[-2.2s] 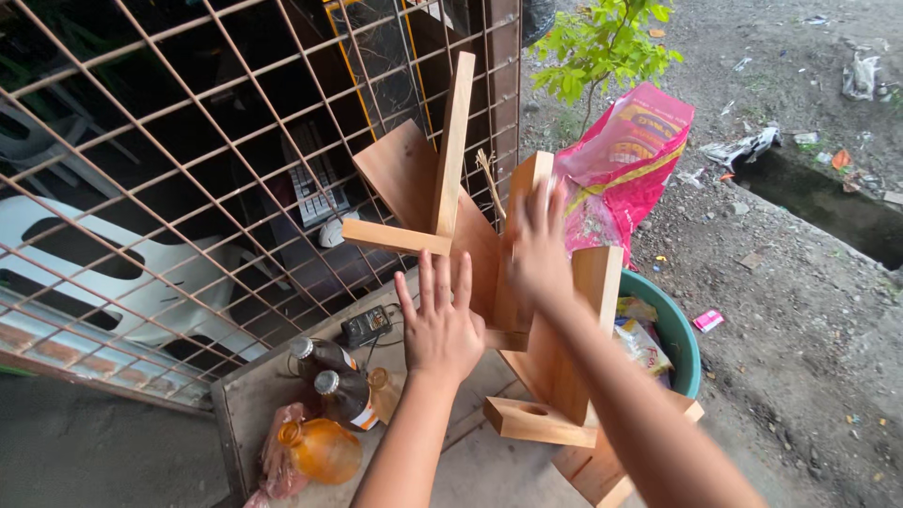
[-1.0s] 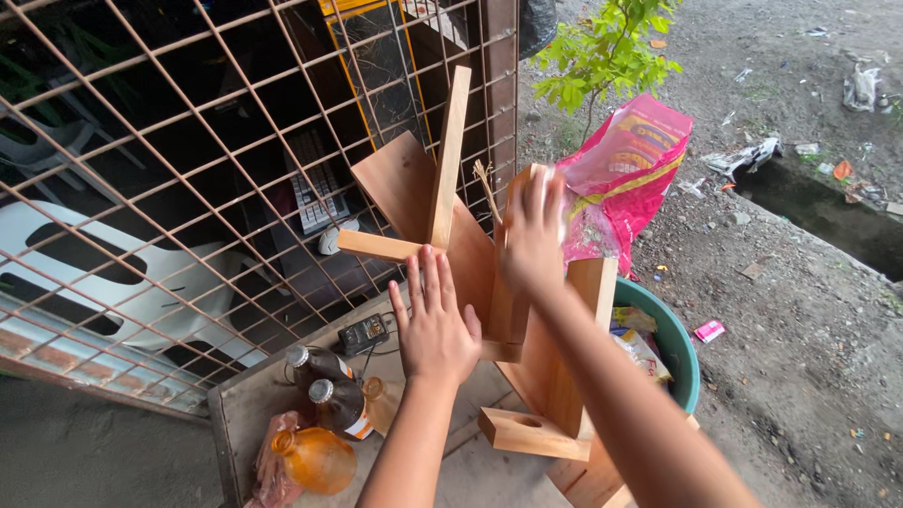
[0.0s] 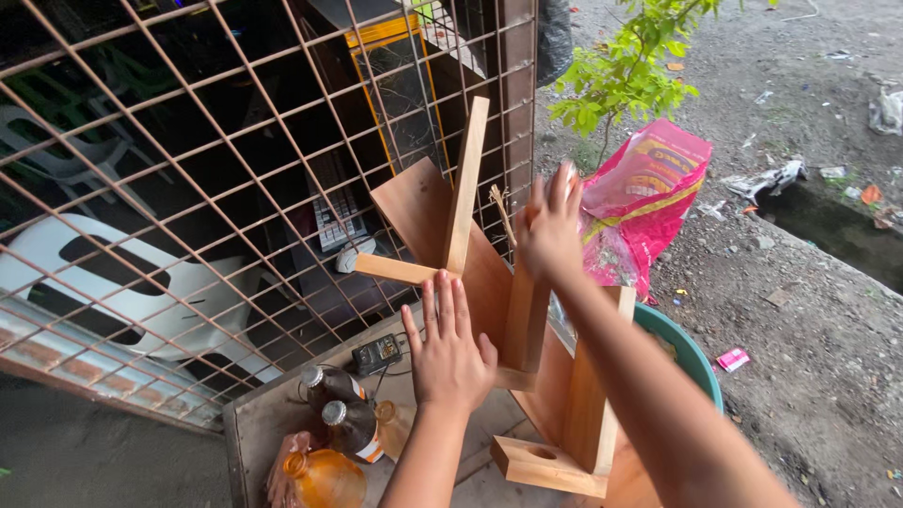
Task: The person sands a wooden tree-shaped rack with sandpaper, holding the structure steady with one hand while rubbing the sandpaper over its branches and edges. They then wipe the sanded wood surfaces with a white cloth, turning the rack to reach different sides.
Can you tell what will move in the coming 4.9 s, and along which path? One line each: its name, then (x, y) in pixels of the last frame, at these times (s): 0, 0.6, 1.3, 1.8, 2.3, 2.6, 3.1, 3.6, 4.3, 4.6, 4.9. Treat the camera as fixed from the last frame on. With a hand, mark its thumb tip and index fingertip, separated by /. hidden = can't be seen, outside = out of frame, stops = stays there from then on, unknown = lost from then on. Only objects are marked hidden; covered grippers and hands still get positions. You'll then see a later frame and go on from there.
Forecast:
orange sandpaper with white backing: (562, 183) (561, 185) (557, 164) (526, 320) (519, 324) (488, 376) (409, 478) (411, 439) (419, 445) (450, 479) (456, 484)
left hand: (480, 338)/(450, 279) (481, 337)/(451, 277) (475, 339)/(448, 279) (469, 322)/(444, 267) (453, 333)/(470, 305) (493, 392)/(483, 370) (455, 476)/(394, 476) (444, 413)/(393, 439) (475, 434)/(435, 418) (494, 440)/(468, 414) (501, 457)/(464, 433)
right hand: (522, 215)/(542, 177) (523, 210)/(548, 171) (526, 177)/(551, 140) (506, 385)/(500, 342) (561, 287)/(513, 285) (519, 344)/(483, 349) (542, 331)/(541, 291) (503, 383)/(514, 375) (511, 393)/(525, 386) stops

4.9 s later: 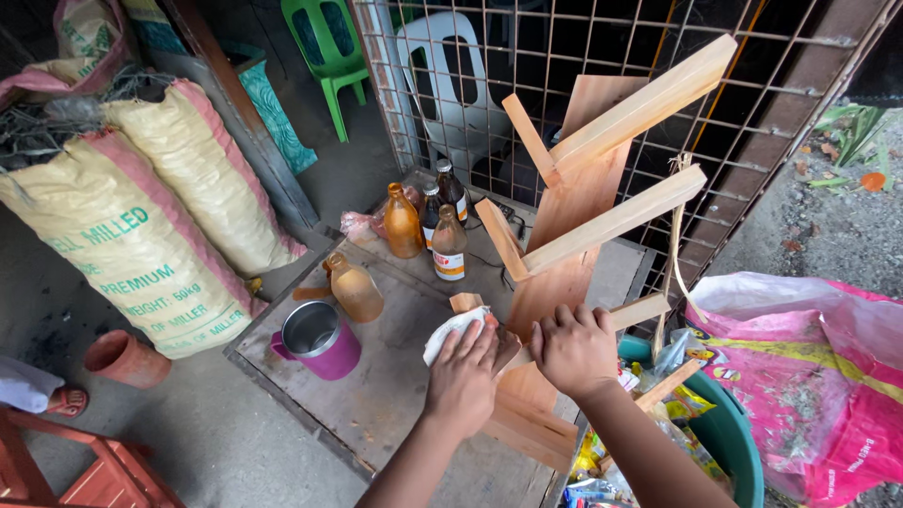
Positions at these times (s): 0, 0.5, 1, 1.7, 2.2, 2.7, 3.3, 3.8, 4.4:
orange sandpaper with white backing: (456, 333) (453, 302) (458, 293) (466, 311) (457, 306) (450, 288) (456, 308) (462, 309) (443, 273)
left hand: (493, 357)/(492, 321) (489, 344)/(501, 315) (477, 298)/(449, 275) (481, 319)/(446, 309) (467, 319)/(459, 303) (470, 297)/(439, 284) (481, 311)/(447, 297) (483, 310)/(445, 295) (452, 273)/(456, 274)

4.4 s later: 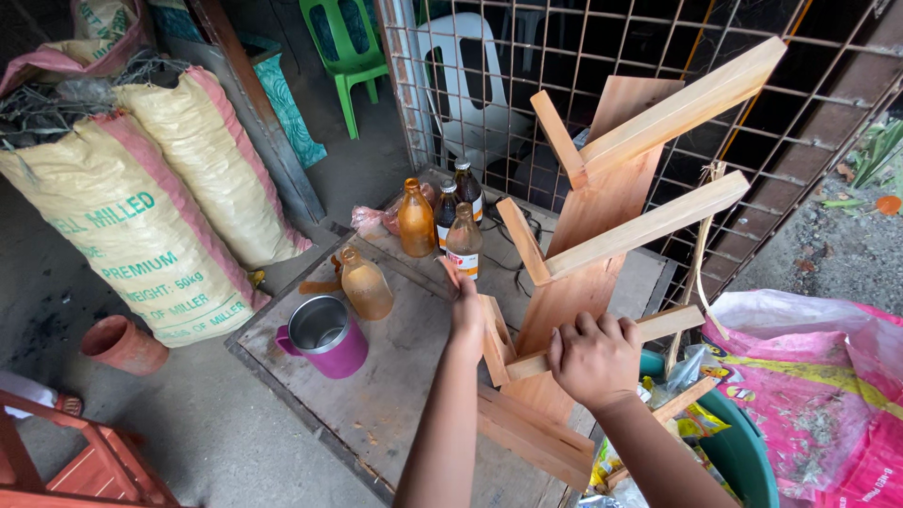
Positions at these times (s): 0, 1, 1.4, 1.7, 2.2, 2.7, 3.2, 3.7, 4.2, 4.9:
orange sandpaper with white backing: (453, 274) (457, 307) (464, 311) (465, 316) (459, 276) (488, 324) (478, 298) (488, 310) (506, 301) (513, 315)
left hand: (462, 274)/(466, 276) (499, 316)/(489, 281) (507, 334)/(511, 304) (499, 338)/(509, 306) (498, 322)/(506, 293) (513, 386)/(526, 353) (476, 357)/(507, 323) (499, 365)/(518, 336) (516, 352)/(540, 327) (525, 357)/(534, 342)
right hand: (557, 330)/(571, 343) (551, 330)/(565, 342) (550, 335)/(564, 344) (547, 336)/(560, 346) (561, 336)/(573, 348) (567, 341)/(580, 349) (567, 339)/(579, 349) (569, 343)/(581, 356) (587, 345)/(597, 354) (591, 346)/(602, 357)

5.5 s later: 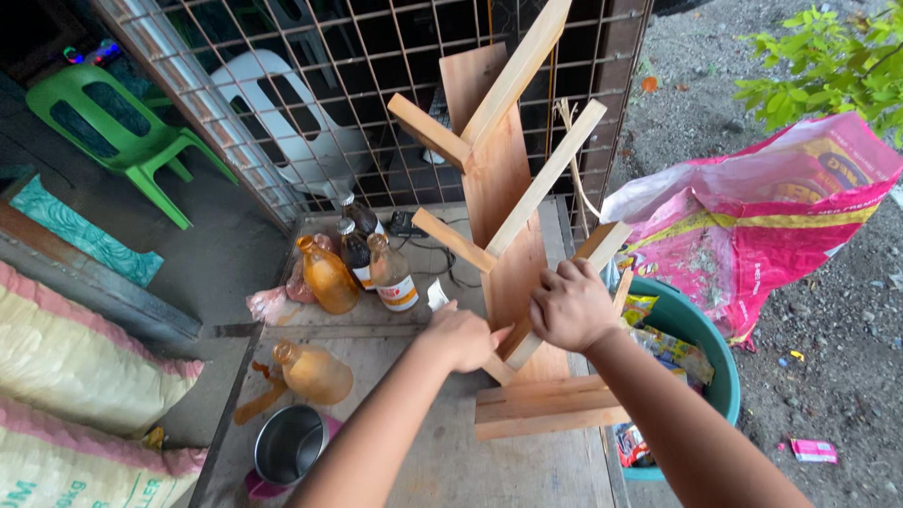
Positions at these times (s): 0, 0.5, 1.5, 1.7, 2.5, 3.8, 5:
orange sandpaper with white backing: (451, 306) (455, 314) (432, 302) (456, 315) (462, 323) (466, 308) (441, 303)
left hand: (494, 337)/(483, 346) (499, 349)/(496, 354) (475, 330)/(465, 339) (487, 337)/(472, 354) (487, 354)/(485, 350) (472, 333)/(477, 316) (445, 305)/(454, 307)

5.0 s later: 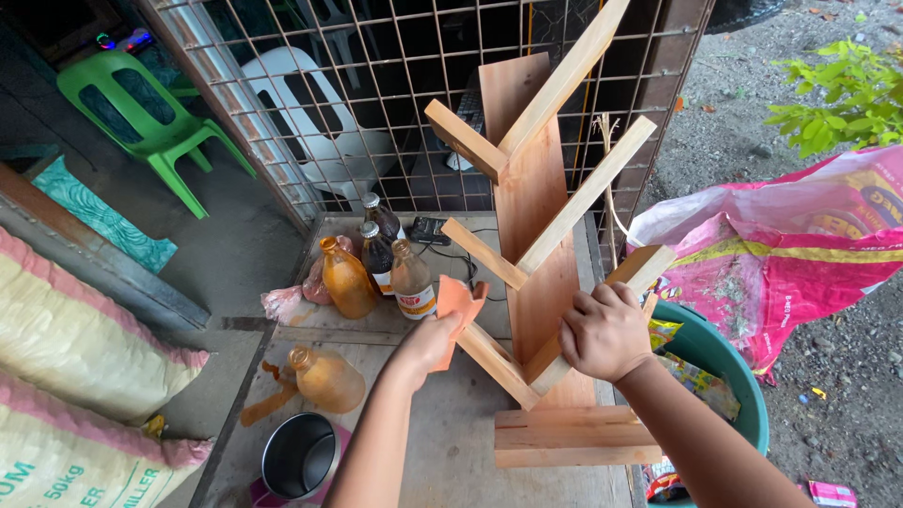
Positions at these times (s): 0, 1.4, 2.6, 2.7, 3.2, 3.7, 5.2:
orange sandpaper with white backing: (456, 313) (480, 325) (509, 314) (509, 318) (501, 311) (482, 314) (477, 322)
left hand: (460, 316)/(469, 319) (476, 325)/(458, 332) (504, 322)/(499, 337) (501, 322)/(497, 339) (502, 315)/(502, 335) (485, 313)/(497, 328) (472, 317)/(495, 322)
right hand: (564, 322)/(574, 325) (557, 330)/(567, 331) (564, 330)/(607, 294) (562, 332)/(602, 292) (570, 339)/(581, 290) (568, 340)/(573, 302) (558, 340)/(559, 320)

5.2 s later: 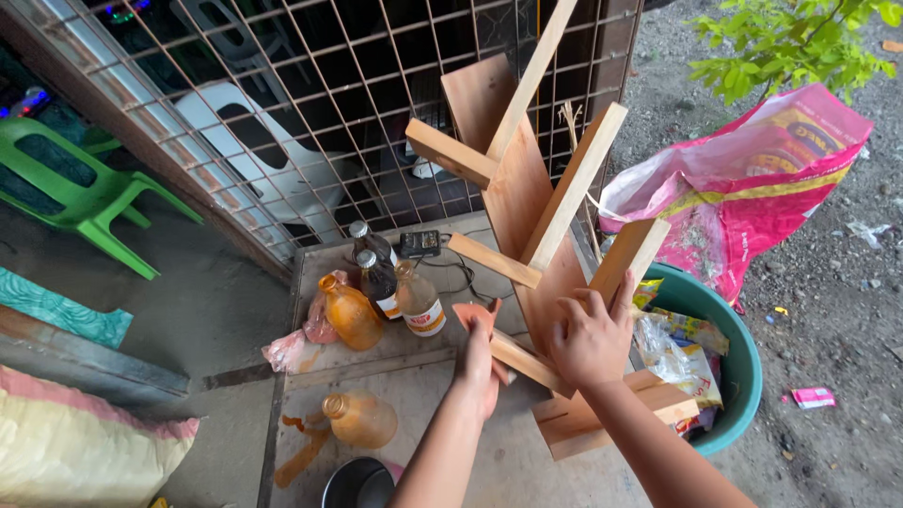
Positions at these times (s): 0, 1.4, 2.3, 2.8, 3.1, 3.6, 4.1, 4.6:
orange sandpaper with white backing: (477, 322) (496, 328) (484, 312) (505, 320) (518, 298) (505, 316) (489, 316) (503, 325)
left hand: (472, 318)/(493, 317) (508, 331)/(488, 342) (484, 321)/(485, 328) (489, 303)/(491, 304) (495, 286)/(487, 290) (520, 333)/(482, 296) (515, 353)/(492, 319) (511, 345)/(498, 322)
right hand: (562, 322)/(558, 303) (552, 326)/(551, 309) (546, 315)/(548, 293) (536, 327)/(518, 309) (544, 303)/(526, 308) (497, 338)/(503, 345) (506, 343)/(499, 329) (531, 365)/(509, 334)

